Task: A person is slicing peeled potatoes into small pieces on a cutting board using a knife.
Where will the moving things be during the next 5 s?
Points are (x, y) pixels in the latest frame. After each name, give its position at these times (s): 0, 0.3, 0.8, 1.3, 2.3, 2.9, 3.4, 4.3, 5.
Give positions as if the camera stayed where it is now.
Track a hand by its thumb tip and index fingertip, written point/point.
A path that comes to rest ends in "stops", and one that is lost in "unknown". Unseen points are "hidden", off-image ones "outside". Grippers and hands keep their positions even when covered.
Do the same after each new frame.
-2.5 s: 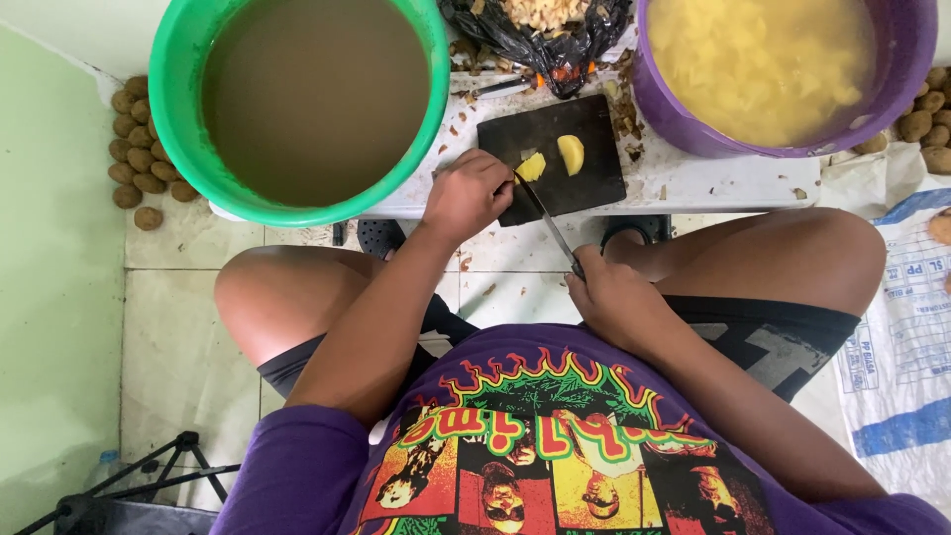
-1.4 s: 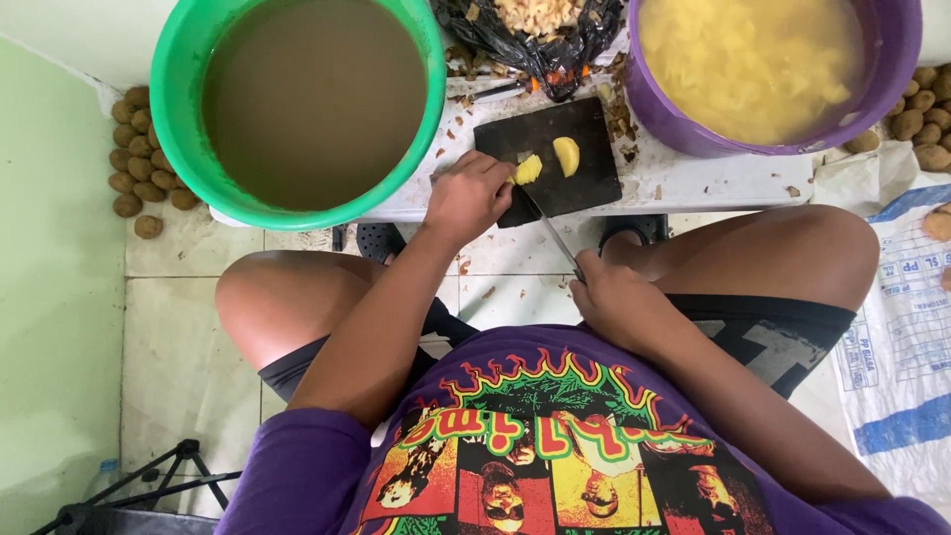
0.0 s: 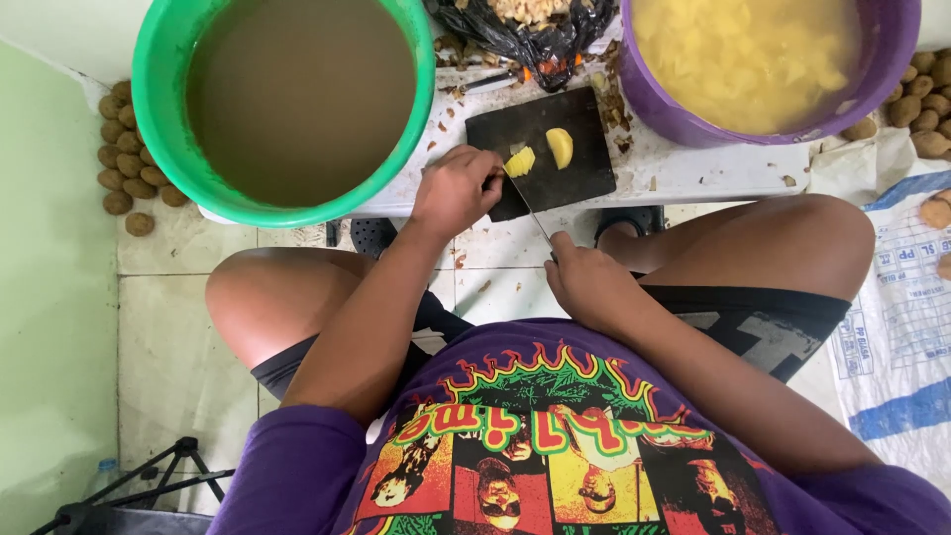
kitchen knife with dark handle: (536, 220) (544, 228) (558, 238) (547, 231) stops
right hand: (551, 263)/(560, 260) (560, 271)/(567, 264) (581, 285)/(585, 272) (566, 273)/(572, 261) (559, 269)/(569, 270) (569, 275)/(574, 271) (566, 270)/(573, 264) (556, 264)/(564, 266) (559, 273)/(568, 268)

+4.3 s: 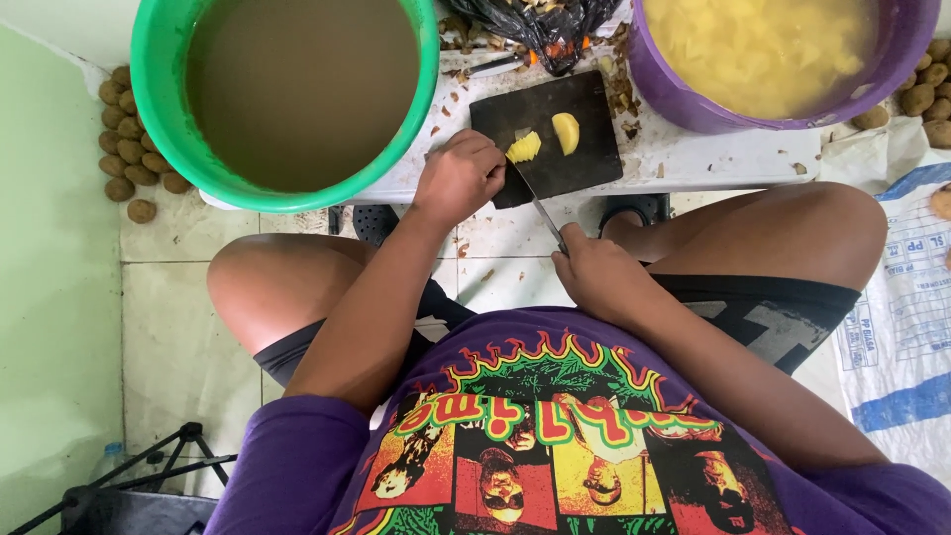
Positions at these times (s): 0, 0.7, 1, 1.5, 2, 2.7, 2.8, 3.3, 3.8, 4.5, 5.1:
kitchen knife with dark handle: (545, 215) (549, 218) (548, 219) (544, 217) (564, 206) (566, 195) (564, 194) (560, 199) (549, 201) stops
left hand: (498, 161)/(498, 164) (499, 163)/(499, 167) (498, 163)/(498, 168) (497, 162)/(499, 165) (506, 161)/(502, 151) (511, 163)/(508, 147) (511, 162)/(513, 143) (521, 166)/(521, 140) (518, 167)/(512, 135) stops
right hand: (560, 252)/(568, 254) (564, 260)/(573, 255) (567, 259)/(574, 257) (560, 255)/(568, 255) (576, 249)/(587, 230) (573, 228)/(572, 223) (570, 229)/(571, 220) (570, 230)/(566, 226) (566, 233)/(562, 220) (567, 230)/(556, 218) (573, 228)/(555, 219)

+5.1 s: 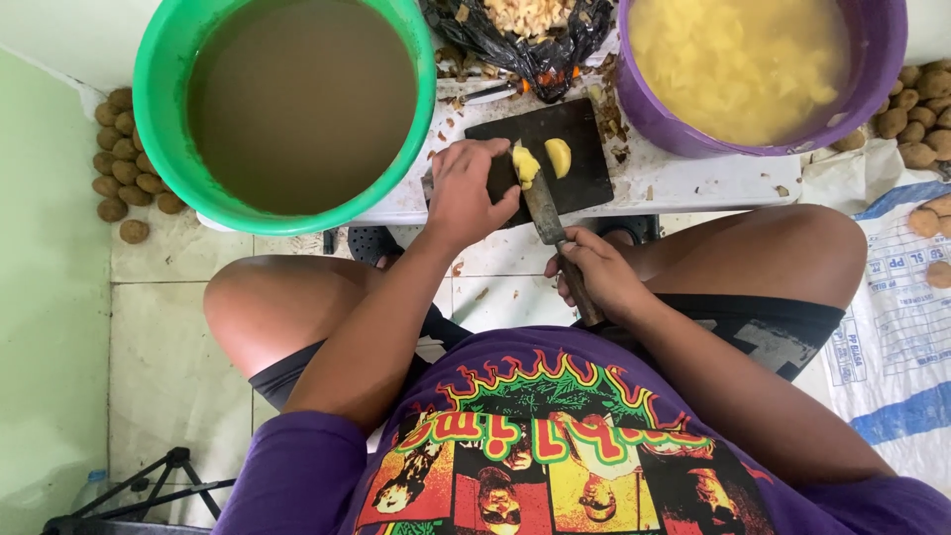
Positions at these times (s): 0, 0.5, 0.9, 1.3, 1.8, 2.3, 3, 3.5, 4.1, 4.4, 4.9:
kitchen knife with dark handle: (545, 218) (796, 107) (816, 102) (824, 96) (856, 69) (821, 87) (611, 203) (562, 183) (542, 204) (545, 211) (555, 223)
thinly sliced peeled potato piece: (525, 163) (823, 2) hidden hidden hidden hidden hidden hidden hidden hidden hidden
peeled potato chunk: (557, 147) (557, 147) (557, 147) (561, 154) (553, 160) (544, 153) (496, 170) (510, 175) stops
peeled potato wedge: (560, 165) (560, 165) (560, 165) (560, 165) (561, 170) (560, 173) (563, 169) (581, 166) stops
left hand: (513, 188)/(504, 154) (507, 185)/(499, 146) (507, 192)/(522, 170) (557, 190)/(566, 145) (543, 174)/(552, 161) (541, 164)/(547, 143) (503, 177)/(501, 159) (516, 176)/(516, 171) stops
right hand: (566, 249)/(549, 240) (781, 199)/(807, 144) (812, 179)/(831, 135) (820, 174)/(828, 130) (876, 133)/(879, 79) (837, 179)/(851, 123) (646, 251)/(641, 222) (570, 241)/(578, 214) (559, 253)/(566, 235) (562, 263)/(569, 243) (576, 276)/(580, 260)

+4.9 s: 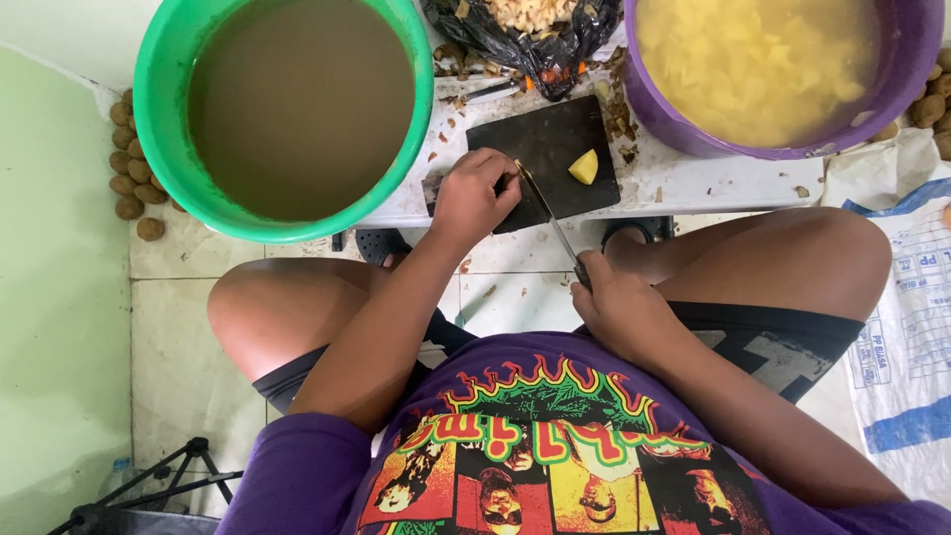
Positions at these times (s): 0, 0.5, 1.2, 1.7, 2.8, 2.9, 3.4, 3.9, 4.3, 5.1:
kitchen knife with dark handle: (557, 227) (544, 211) (553, 228) (562, 234) (575, 224) (575, 224) (579, 221) (570, 223) (556, 229) (557, 231)
left hand: (514, 175)/(514, 175) (513, 174)/(513, 173) (514, 175)/(516, 175) (518, 177)/(520, 167) (515, 176)/(515, 172) (516, 177)/(515, 172) (513, 181)/(529, 146) (511, 179)/(511, 178) stops
right hand: (578, 283)/(584, 265) (557, 262)/(564, 246) (567, 278)/(575, 266) (574, 279)/(587, 276) (585, 274)/(597, 251) (585, 277)/(599, 255) (590, 272)/(600, 252) (581, 273)/(590, 252) (569, 278)/(579, 256) (573, 281)/(579, 261)

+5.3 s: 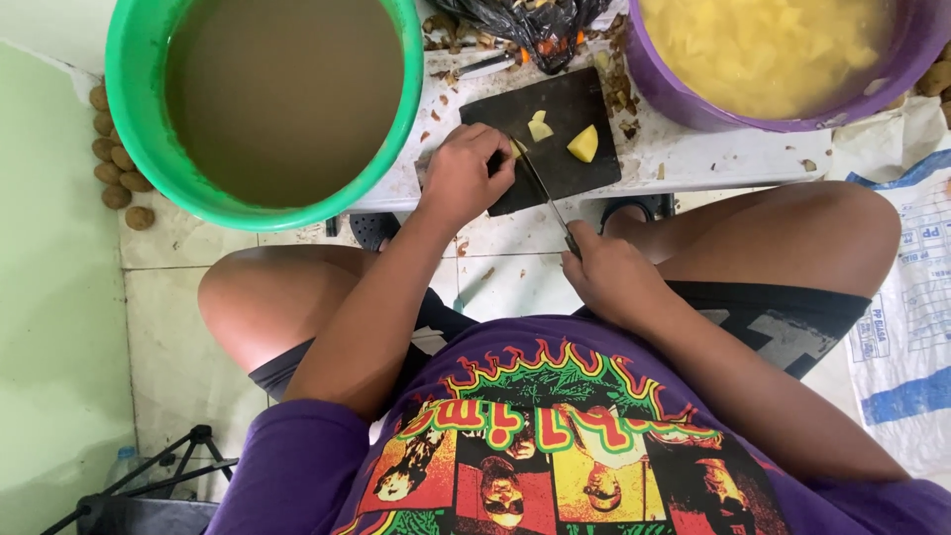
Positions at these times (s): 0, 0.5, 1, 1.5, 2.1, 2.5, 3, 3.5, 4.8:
left hand: (509, 156)/(507, 157) (511, 158)/(524, 140) (508, 161)/(510, 146) (506, 160)/(504, 152) (506, 159)/(504, 156) (508, 161)/(508, 151) (510, 160)/(518, 137) (509, 161)/(506, 155) (507, 158)/(503, 157)
right hand: (568, 253)/(574, 233) (570, 255)/(577, 245) (584, 259)/(589, 238) (573, 263)/(580, 241) (570, 257)/(575, 239) (567, 255)/(573, 239) (575, 265)/(583, 253) (578, 263)/(587, 242) (579, 272)/(583, 251)

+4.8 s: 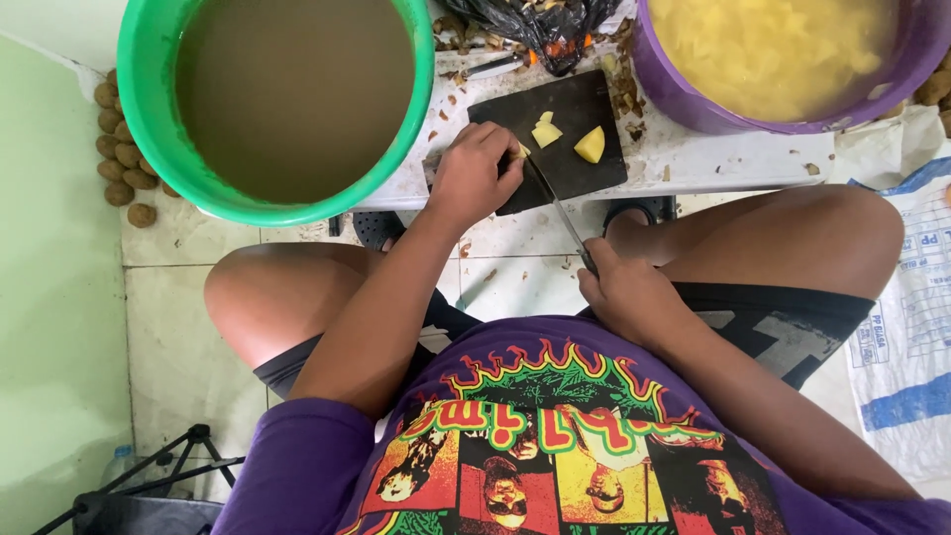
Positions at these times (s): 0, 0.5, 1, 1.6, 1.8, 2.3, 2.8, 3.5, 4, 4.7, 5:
left hand: (516, 158)/(512, 156) (516, 158)/(512, 155) (515, 159)/(514, 153) (519, 159)/(524, 146) (519, 160)/(525, 143) (518, 160)/(528, 128) (515, 160)/(511, 153) (517, 158)/(513, 153) (516, 158)/(513, 154) (518, 156)/(526, 143) (520, 158)/(527, 140)
right hand: (586, 272)/(590, 252) (587, 273)/(591, 252) (570, 251)/(578, 241) (582, 252)/(594, 241) (580, 252)/(592, 242) (582, 254)/(592, 234) (578, 258)/(583, 236) (576, 264)/(581, 243) (575, 255)/(578, 238) stops

